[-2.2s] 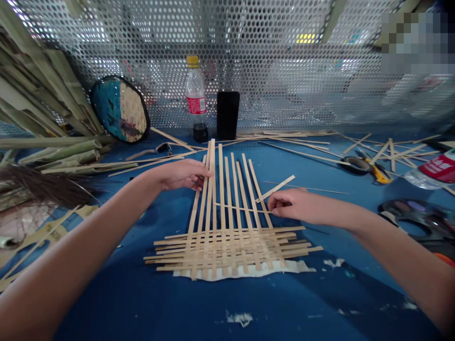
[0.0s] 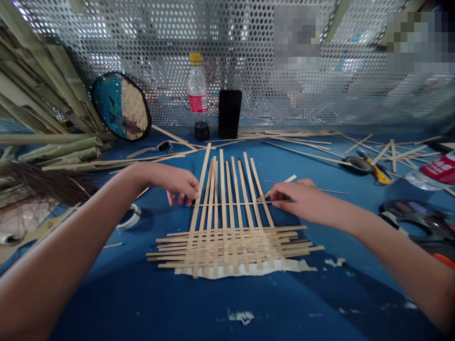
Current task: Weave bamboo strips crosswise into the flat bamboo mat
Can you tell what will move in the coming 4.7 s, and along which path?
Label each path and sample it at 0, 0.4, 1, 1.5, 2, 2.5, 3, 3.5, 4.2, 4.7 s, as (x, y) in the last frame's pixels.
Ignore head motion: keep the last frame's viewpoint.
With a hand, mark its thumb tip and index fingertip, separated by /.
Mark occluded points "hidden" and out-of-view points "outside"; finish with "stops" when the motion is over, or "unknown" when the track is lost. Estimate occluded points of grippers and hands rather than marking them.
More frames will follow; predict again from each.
thin bamboo strip: (243, 204) (243, 207) (237, 210) (234, 215) (233, 214) (233, 220) (240, 221) (232, 228) (232, 230) (235, 226)
left hand: (199, 201)/(194, 205) (191, 211)/(188, 211) (175, 219)/(174, 221) (179, 212)/(174, 215) (192, 218)/(181, 218) (178, 225)/(171, 227) (228, 233)/(222, 218) (224, 231)/(219, 229) (221, 236)/(219, 235) (222, 245)/(221, 232)
right hand: (271, 202)/(273, 205) (269, 202)/(269, 210) (273, 210)/(273, 215) (276, 209)/(279, 217) (280, 209)/(286, 217) (280, 214)/(287, 224) (243, 229)/(241, 222) (240, 228)/(238, 232) (237, 234)/(237, 237) (244, 234)/(241, 236)

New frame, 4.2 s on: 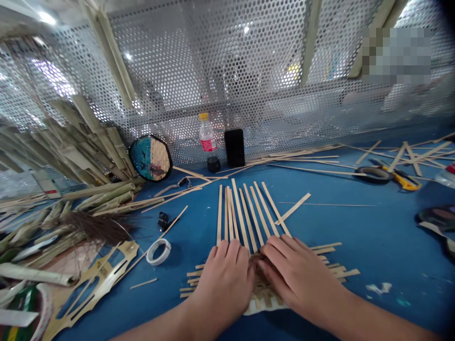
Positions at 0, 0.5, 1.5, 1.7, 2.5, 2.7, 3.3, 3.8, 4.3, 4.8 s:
thin bamboo strip: (257, 255) (259, 251) (268, 251) (265, 253) (265, 263) (265, 263) (255, 258) (256, 257) (254, 257) (262, 254)
short bamboo strip: (293, 208) (293, 208) (293, 208) (294, 209) (310, 192) (320, 193) stops
left hand: (247, 264)/(245, 264) (251, 274)/(247, 260) (250, 273)/(248, 255) (249, 272)/(250, 259) (284, 329)/(282, 293) outside/(288, 294) outside/(286, 288) (224, 289)/(220, 267) (227, 266)/(208, 258) (223, 250)/(205, 265)
right hand: (263, 260)/(264, 264) (270, 260)/(268, 263) (279, 259)/(282, 267) (298, 219)/(284, 217) (304, 209)/(292, 202) (276, 274)/(256, 257) (275, 266)/(260, 257) (274, 265)/(262, 257) (296, 223)/(285, 227) (293, 224)/(288, 233)

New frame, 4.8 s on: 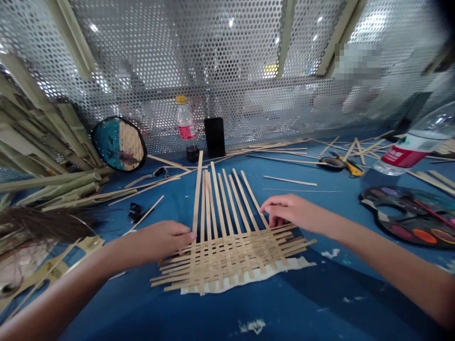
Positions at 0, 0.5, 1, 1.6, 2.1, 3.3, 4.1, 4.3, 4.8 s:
flat pale bamboo strip: hidden hidden hidden hidden hidden (248, 122) (268, 165) (261, 209) (272, 197)
left hand: (199, 236)/(179, 253) (238, 271)/(234, 243) (244, 267)/(232, 238) (242, 268)/(232, 237) (241, 280)/(254, 253) (238, 271)/(250, 253) (228, 166)/(236, 170) (247, 77)/(245, 95) (260, 91)/(248, 92)
right hand: (265, 208)/(261, 217) (247, 244)/(241, 247) (241, 257)/(235, 244) (243, 249)/(236, 247) (276, 163)/(273, 160) (249, 121)/(246, 119) (259, 89)/(256, 115) (245, 117)/(254, 141) (260, 119)/(269, 140)

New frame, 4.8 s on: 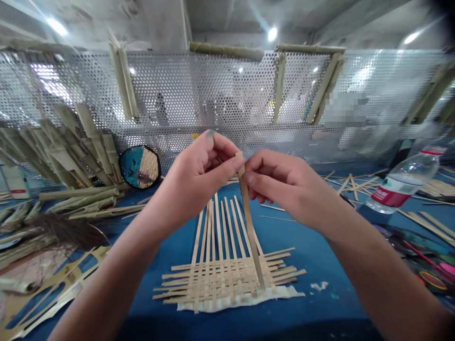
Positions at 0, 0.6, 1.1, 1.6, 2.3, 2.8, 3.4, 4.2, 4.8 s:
flat pale bamboo strip: (250, 223) (263, 235) (262, 231) (248, 231) (242, 209) (247, 199) (246, 186) (248, 169) (246, 171)
left hand: (244, 162)/(238, 161) (267, 181)/(267, 180) (269, 180)/(268, 180) (266, 179)/(250, 171) (262, 178)/(253, 174) (259, 178)/(254, 171) (255, 170)/(255, 176) (248, 179)/(242, 178) (243, 173)/(244, 172)
right hand: (245, 175)/(250, 187) (274, 164)/(284, 198) (274, 156)/(289, 195) (268, 153)/(268, 181) (261, 160)/(277, 189) (267, 147)/(268, 169) (262, 159)/(273, 170) (246, 168)/(251, 172) (250, 165)/(252, 173)

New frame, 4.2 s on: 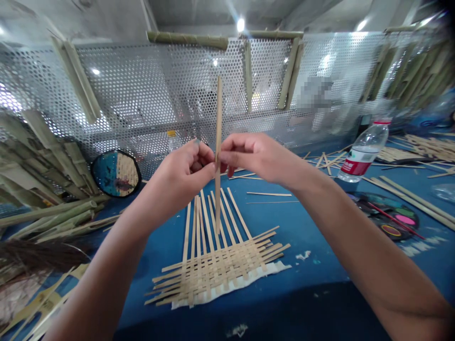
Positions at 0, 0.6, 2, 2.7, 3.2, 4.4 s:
flat pale bamboo strip: (218, 157) (217, 159) (220, 155) (222, 150) (223, 144) (225, 154)
greenish bamboo sliver: hidden (238, 114) (224, 97) (268, 100) (261, 199) (193, 107)
right hand: (215, 156)/(221, 159) (220, 152)/(222, 160) (220, 154)/(231, 168) (223, 144)/(228, 157) (222, 160)/(233, 169) (224, 147)/(229, 160)

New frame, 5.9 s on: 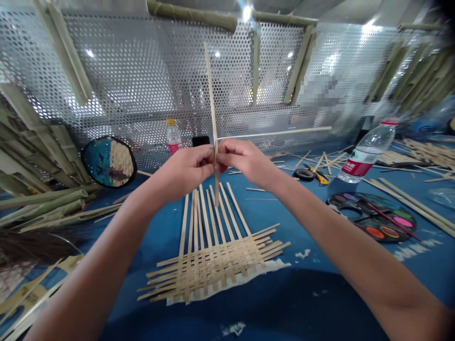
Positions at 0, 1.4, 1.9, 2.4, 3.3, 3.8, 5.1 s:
flat pale bamboo strip: (215, 133) (255, 151) (247, 155) (246, 157) (281, 200) (266, 213) (279, 213)
greenish bamboo sliver: (274, 134) (112, 100) hidden hidden hidden hidden hidden
woven bamboo mat: (219, 261) (219, 261) (219, 261) (219, 261) (225, 254) (223, 251) (221, 260)
left hand: (219, 166)/(215, 171) (145, 108)/(141, 121) unknown
right hand: (216, 157)/(222, 166) (253, 145)/(254, 149) (249, 162)/(247, 156) (245, 163)/(259, 167) (276, 198)/(295, 201) (261, 210)/(278, 215) (274, 213)/(282, 217)

